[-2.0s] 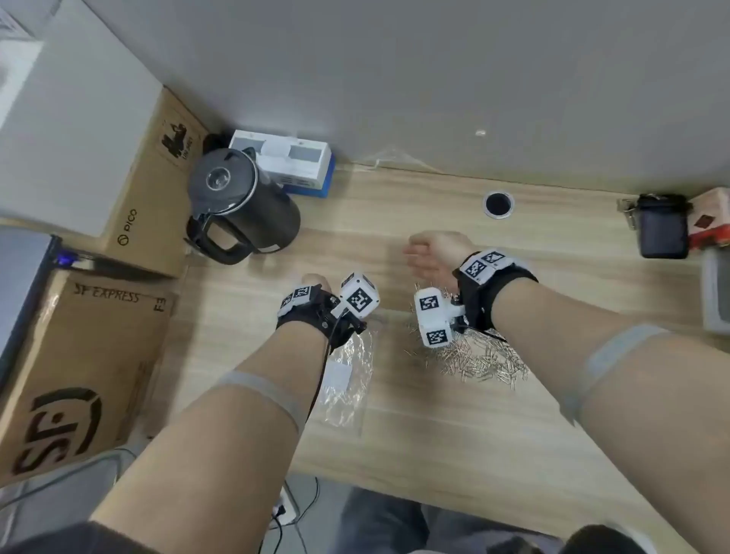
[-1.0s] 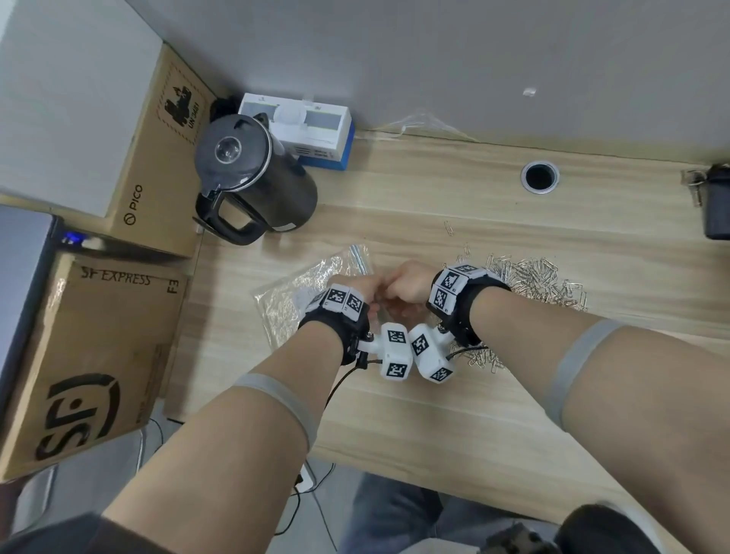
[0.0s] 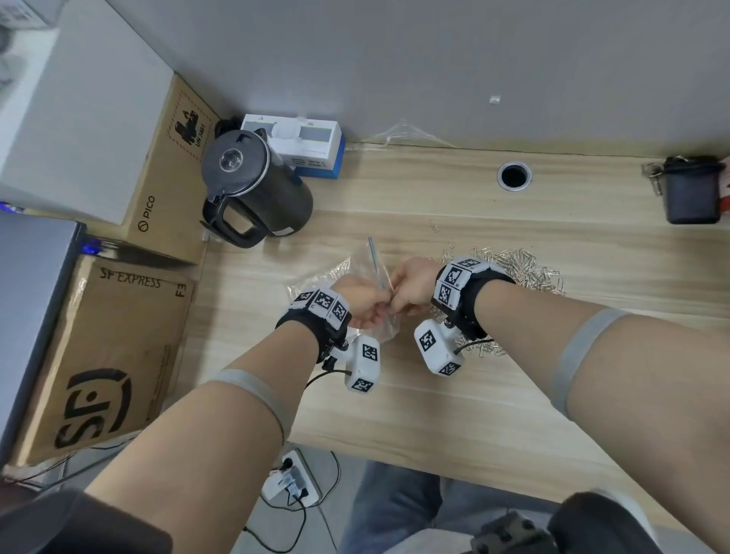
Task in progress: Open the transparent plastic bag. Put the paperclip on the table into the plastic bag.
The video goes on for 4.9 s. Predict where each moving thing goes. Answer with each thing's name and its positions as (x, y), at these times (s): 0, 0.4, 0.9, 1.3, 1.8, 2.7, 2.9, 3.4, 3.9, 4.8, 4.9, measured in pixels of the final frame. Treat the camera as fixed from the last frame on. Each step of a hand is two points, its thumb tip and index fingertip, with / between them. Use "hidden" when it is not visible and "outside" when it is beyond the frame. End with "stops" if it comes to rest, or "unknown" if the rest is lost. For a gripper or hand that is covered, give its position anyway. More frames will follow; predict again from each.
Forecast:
transparent zip plastic bag: (356, 278) (375, 308) (381, 317) (374, 321) (380, 330) (380, 319) (381, 322) (379, 291) (382, 286) (398, 304) (402, 304)
pile of silver paperclips: (511, 279) (511, 279) (511, 279) (511, 279) (511, 279) (511, 279) (511, 279) (511, 279) (511, 279) (483, 306) (485, 305)
left hand: (392, 302)/(387, 306) (398, 315)/(390, 323) (373, 322)/(367, 324) (351, 317)/(360, 312) (385, 303)/(364, 292) (358, 275)/(369, 274) (364, 270)/(376, 274) (403, 333)/(389, 250) (386, 326)/(376, 237) (395, 331)/(384, 270) (399, 330)/(388, 269)
right hand: (389, 315)/(387, 302) (403, 326)/(396, 318) (412, 311)/(415, 313) (382, 317)/(390, 300) (393, 304)/(380, 294) (401, 290)/(403, 267) (384, 297)/(385, 296) (382, 307)/(377, 289) (374, 290)/(363, 254) (483, 298)/(518, 248) (488, 322)/(508, 261)

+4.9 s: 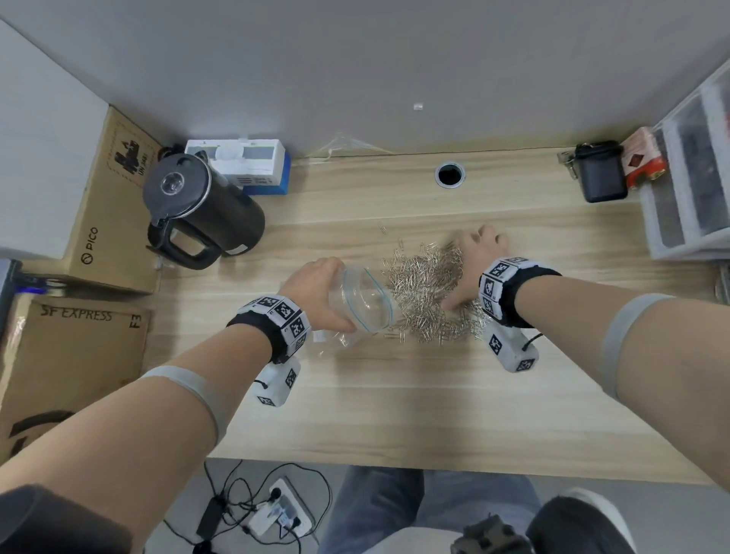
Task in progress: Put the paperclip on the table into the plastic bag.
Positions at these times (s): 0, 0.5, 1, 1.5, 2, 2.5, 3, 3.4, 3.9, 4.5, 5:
transparent zip plastic bag: (358, 304) (363, 307) (363, 307) (362, 305) (368, 297) (352, 311) (323, 315) (326, 317) (341, 315) (333, 326) (351, 322)
pile of silver paperclips: (431, 292) (423, 292) (415, 290) (424, 298) (422, 311) (422, 311) (402, 305) (396, 308) (402, 307) (423, 298) (438, 307)
left hand: (357, 329)/(343, 273) (369, 332)/(351, 280) (367, 328)/(349, 279) (363, 325)/(344, 279) (372, 322)/(352, 276) (364, 319)/(339, 285) (318, 329)/(315, 285) (324, 327)/(312, 290) (339, 329)/(324, 276) (326, 340)/(325, 295) (346, 338)/(346, 281)
right hand: (440, 310)/(453, 252) (426, 314)/(429, 262) (409, 314)/(404, 268) (430, 285)/(422, 282) (383, 283)/(382, 277) (360, 292)/(347, 286) (394, 276)/(391, 242) (371, 276)/(375, 241) (391, 323)/(371, 276) (395, 317)/(386, 314) (449, 341)/(416, 275)

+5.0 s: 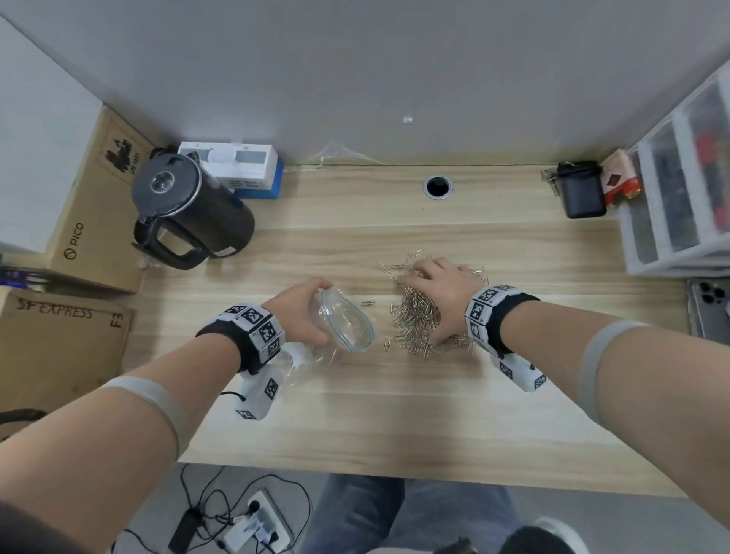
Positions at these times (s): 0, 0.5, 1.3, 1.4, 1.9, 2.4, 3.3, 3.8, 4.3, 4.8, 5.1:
transparent zip plastic bag: (335, 327) (336, 327) (335, 332) (335, 332) (336, 332) (336, 330) (328, 335) (333, 342) (336, 342) (337, 346) (339, 349)
pile of silver paperclips: (420, 313) (412, 320) (402, 318) (403, 318) (409, 319) (407, 321) (407, 321) (415, 319) (420, 322) stops
left hand: (329, 342)/(332, 287) (328, 340)/(332, 288) (328, 345)/(332, 291) (326, 344)/(330, 291) (327, 343)/(330, 291) (327, 345)/(330, 290) (319, 348)/(325, 297) (323, 351)/(337, 314) (324, 351)/(337, 314) (329, 358)/(340, 319) (332, 360)/(341, 320)
right hand: (432, 348)/(402, 282) (422, 352)/(392, 300) (405, 327)/(393, 305) (406, 322)/(397, 306) (414, 306)/(409, 305) (363, 313)/(358, 312) (433, 268)/(443, 265) (431, 302)/(438, 280) (478, 301)/(492, 282) (448, 321)/(436, 303) (490, 366)/(482, 305)

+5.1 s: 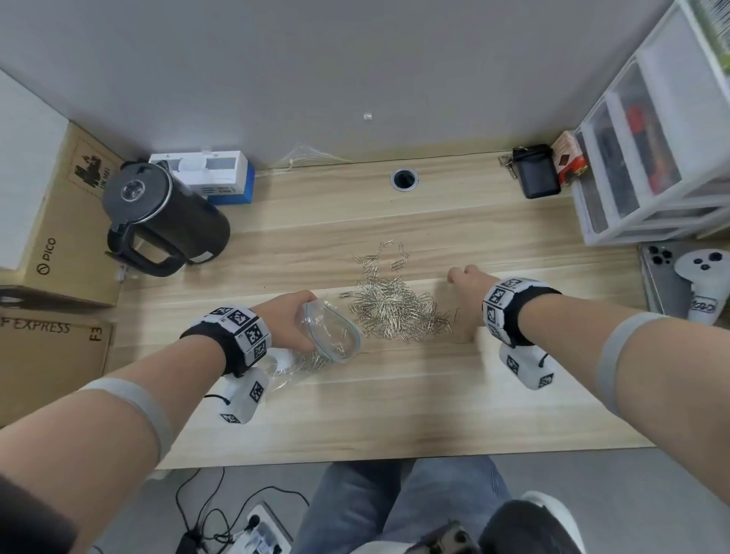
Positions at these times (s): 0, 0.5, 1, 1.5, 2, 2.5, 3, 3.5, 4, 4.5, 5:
transparent zip plastic bag: (319, 338) (320, 341) (321, 342) (318, 340) (320, 339) (319, 337) (314, 337) (313, 338) (291, 338) (293, 332) (289, 330)
pile of silver paperclips: (392, 306) (387, 306) (385, 306) (373, 306) (370, 301) (372, 303) (377, 275) (377, 275) (367, 310) (354, 311) (350, 317)
left hand: (313, 349)/(320, 311) (314, 353)/(320, 318) (314, 353)/(320, 317) (308, 351)/(316, 311) (308, 348)/(312, 309) (312, 346)/(307, 303) (311, 351)/(309, 304) (304, 352)/(310, 310) (281, 352)/(287, 317) (283, 341)/(288, 310) (278, 340)/(285, 308)
right hand: (466, 342)/(454, 286) (424, 320)/(416, 294) (423, 353)/(396, 283) (383, 342)/(379, 284) (386, 321)/(378, 307) (397, 305)/(388, 306) (331, 329)/(329, 322) (338, 296)/(335, 300) (367, 281)/(364, 253) (366, 307)/(362, 301) (351, 314)/(346, 297)

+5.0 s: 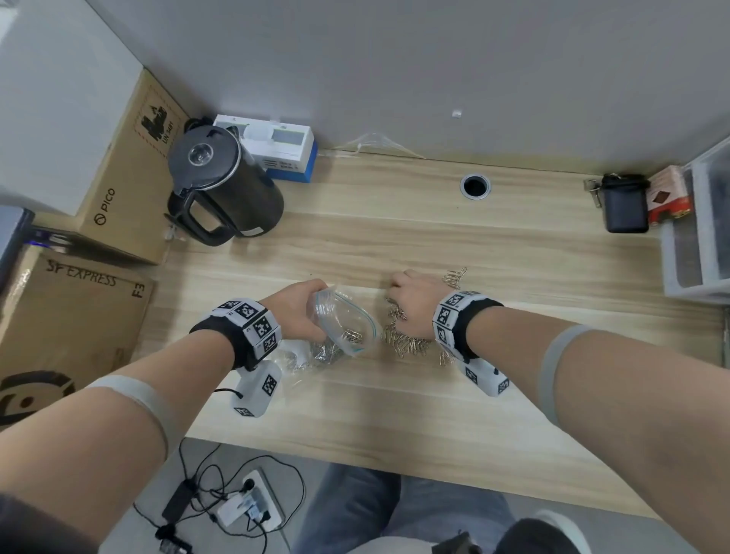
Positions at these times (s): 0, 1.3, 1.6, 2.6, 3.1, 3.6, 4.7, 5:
transparent zip plastic bag: (334, 328) (349, 335) (352, 337) (355, 337) (349, 341) (355, 341) stops
pile of silver paperclips: (406, 331) (413, 333) (413, 331) (443, 338) (479, 356) (479, 356) (482, 378) (469, 373)
left hand: (324, 337)/(332, 303) (341, 344)/(349, 308) (344, 345)/(354, 308) (347, 346)/(356, 307) (345, 351)/(354, 308) (346, 354)/(354, 306) (347, 354)/(356, 311) (340, 353)/(357, 311)
right hand: (398, 322)/(394, 302) (411, 369)/(404, 301) (399, 360)/(398, 300) (428, 317)/(417, 312) (358, 337)/(353, 331) (434, 307)/(427, 310) (468, 334)/(467, 345) (459, 350)/(457, 373)

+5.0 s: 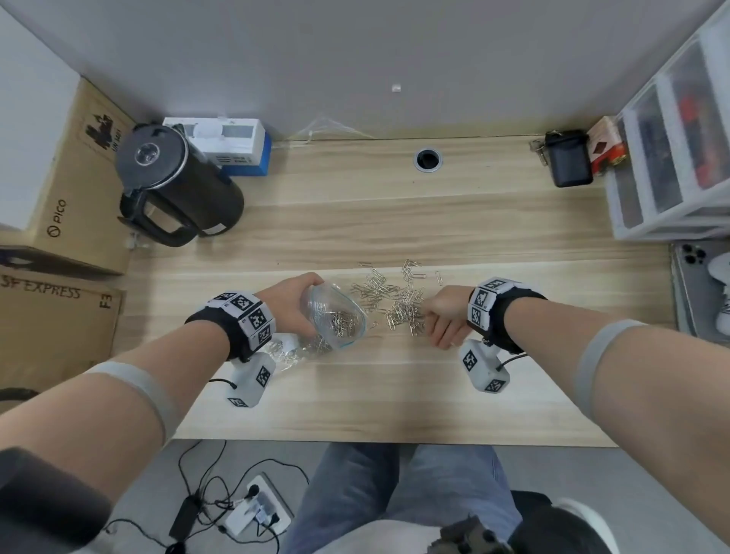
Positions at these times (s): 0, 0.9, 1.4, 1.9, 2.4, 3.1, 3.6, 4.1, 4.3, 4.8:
transparent zip plastic bag: (326, 322) (316, 327) (316, 326) (320, 325) (323, 323) (307, 327) (294, 327) (296, 323) (296, 327) (301, 329)
pile of silver paperclips: (395, 300) (368, 309) (359, 304) (361, 295) (360, 290) (338, 287) (330, 290) (355, 295) (386, 254) (397, 257)
left hand: (311, 333)/(325, 291) (295, 337)/(310, 297) (303, 336)/(316, 297) (312, 333)/(312, 286) (313, 332)/(312, 279) (292, 337)/(299, 311) (277, 333)/(283, 311) stops
right hand: (427, 315)/(428, 338) (395, 340)/(396, 274) (379, 333)/(373, 276) (390, 307)/(382, 306) (368, 293)/(362, 293) (364, 275)/(359, 263) (353, 324)/(342, 300) (378, 302)/(375, 307) (356, 323)/(348, 320) (395, 313)/(394, 315)

